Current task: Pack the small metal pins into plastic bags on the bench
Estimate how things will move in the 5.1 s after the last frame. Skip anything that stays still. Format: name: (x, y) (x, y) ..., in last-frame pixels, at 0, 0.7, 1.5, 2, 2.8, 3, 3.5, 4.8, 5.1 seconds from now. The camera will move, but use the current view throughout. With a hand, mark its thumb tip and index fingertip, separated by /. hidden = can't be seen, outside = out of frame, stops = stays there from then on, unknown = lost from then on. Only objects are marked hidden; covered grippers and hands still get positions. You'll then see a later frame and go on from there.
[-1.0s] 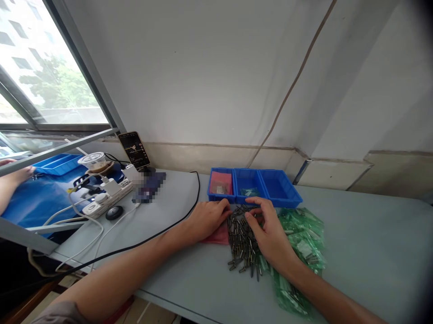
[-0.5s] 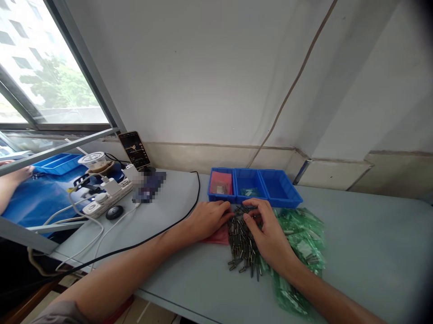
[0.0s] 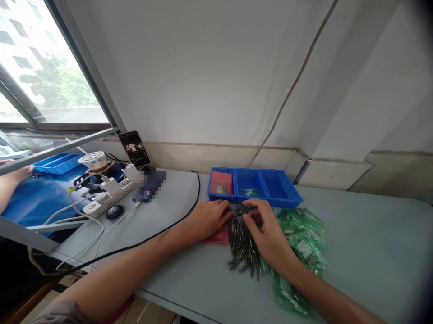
right hand: (246, 212)/(242, 205) (240, 220)/(234, 218) (240, 220)/(234, 218) (240, 220)/(235, 219) (238, 224)/(233, 225) (238, 223)/(232, 225) (238, 223)/(232, 225) stops

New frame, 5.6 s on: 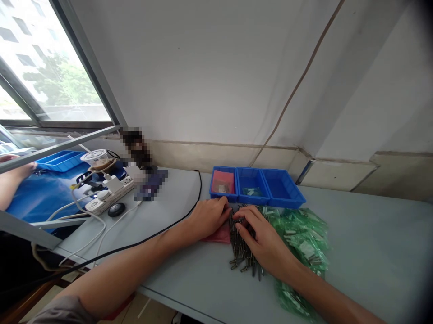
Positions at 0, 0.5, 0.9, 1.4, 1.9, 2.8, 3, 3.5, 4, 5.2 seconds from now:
pink plastic bag of pins: (220, 233) (220, 233) (220, 233) (220, 233) (220, 233) (217, 233) (218, 233) (223, 231) (223, 228) (253, 222)
left hand: (229, 210)/(224, 209) (226, 209)/(224, 212) (220, 213)/(222, 215) (221, 209)/(223, 211) (221, 209)/(222, 212) (224, 211)/(221, 212) (228, 213)/(221, 212) (225, 236)/(215, 221) (217, 210)/(217, 211) (230, 209)/(247, 205)
right hand: (241, 223)/(234, 221) (240, 222)/(234, 222) (240, 222)/(234, 222) (240, 223)/(234, 221) (240, 222)/(235, 223) (241, 222)/(235, 222) (241, 222)/(235, 221) (242, 222)/(234, 221) (242, 223)/(234, 225) (254, 205)/(247, 202)

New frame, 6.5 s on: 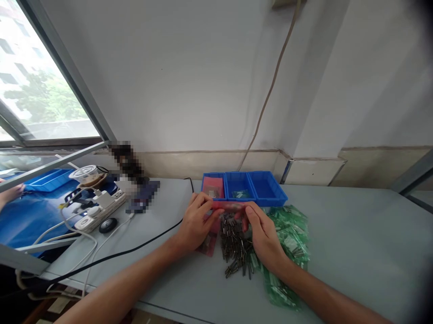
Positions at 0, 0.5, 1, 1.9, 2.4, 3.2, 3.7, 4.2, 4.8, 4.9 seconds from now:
pink plastic bag of pins: (230, 208) (230, 214) (234, 203) (227, 210) (226, 214) (230, 203) (225, 208) (206, 195) (213, 187) (213, 187)
left hand: (220, 209)/(219, 210) (222, 216)/(221, 222) (215, 217)/(228, 205) (218, 215)/(227, 208) (220, 209)/(211, 223) (212, 214)/(228, 206) (218, 209)/(221, 208) (199, 187)/(199, 183) (213, 201)/(210, 182) (214, 201)/(212, 183)
right hand: (247, 207)/(237, 216) (240, 207)/(241, 212) (246, 209)/(241, 214) (243, 209)/(237, 212) (239, 208)/(240, 212) (243, 207)/(240, 208) (240, 210)/(235, 205) (237, 212)/(233, 208) (233, 217)/(227, 219) (228, 222)/(223, 228)

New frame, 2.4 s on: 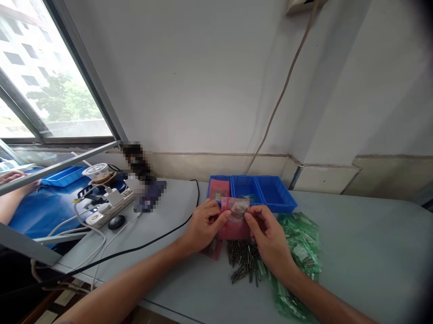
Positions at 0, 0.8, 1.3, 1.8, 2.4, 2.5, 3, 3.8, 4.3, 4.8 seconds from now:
pink plastic bag of pins: (235, 218) (239, 207) (234, 211) (213, 197) (221, 190) stops
pink plastic bag of pins: (213, 248) (213, 248) (213, 248) (213, 248) (213, 248) (213, 248) (213, 248) (210, 240) (208, 242) (222, 209)
left hand: (228, 212)/(218, 226) (219, 217)/(236, 209) (225, 213)/(229, 211) (206, 189)/(206, 185) (220, 203)/(217, 185) (221, 204)/(219, 186) (222, 207)/(226, 201) (223, 214)/(227, 199) (223, 214)/(227, 199) (221, 208)/(223, 191)
right hand: (247, 213)/(248, 216) (252, 212)/(248, 213) (249, 215)/(242, 209) (245, 217)/(240, 212) (241, 221)/(234, 223) (236, 226)/(231, 232) (226, 247)/(228, 256) (226, 243)/(229, 254) (222, 262)/(213, 251) (240, 225)/(228, 213)

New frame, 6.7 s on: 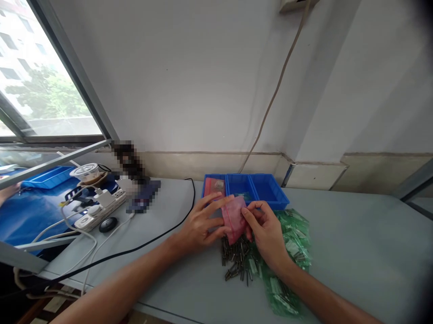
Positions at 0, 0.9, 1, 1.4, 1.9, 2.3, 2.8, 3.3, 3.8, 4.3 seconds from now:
pink plastic bag of pins: (234, 219) (229, 212) (228, 210) (234, 214) (233, 222) (235, 199) (216, 187) stops
left hand: (229, 230)/(229, 226) (221, 214)/(222, 213) (222, 213)/(218, 215) (225, 224)/(228, 221) (224, 226)/(228, 220) (222, 216)/(227, 210) (213, 201)/(217, 195) (212, 201)/(214, 191) (214, 202)/(214, 190) (215, 204)/(216, 190)
right hand: (243, 208)/(249, 213) (243, 212)/(236, 205) (240, 215)/(233, 216) (242, 208)/(241, 217) (241, 210)/(241, 204) (255, 204)/(243, 201) (237, 216)/(232, 211) (223, 237)/(223, 221) (225, 228)/(225, 216) (225, 226)/(226, 216)

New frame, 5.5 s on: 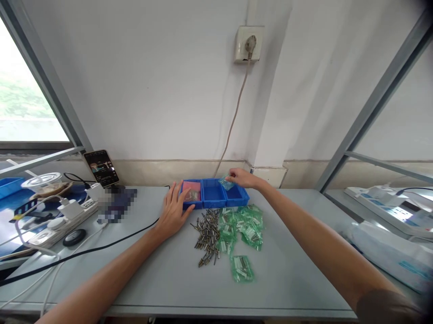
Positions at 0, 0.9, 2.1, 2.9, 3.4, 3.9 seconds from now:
small green bag of pins: (227, 184) (234, 192) hidden hidden hidden hidden
pile of small metal pins: (209, 236) (210, 236) (212, 225) (207, 221) stops
left hand: (193, 204)/(190, 189) (214, 266)/(214, 220) (218, 235)/(219, 217) (211, 225)/(211, 220) stops
right hand: (229, 184)/(228, 179) (237, 189)/(235, 190) (218, 232)/(218, 221) (216, 219)/(216, 222) (219, 210)/(213, 211) (219, 207)/(218, 210)

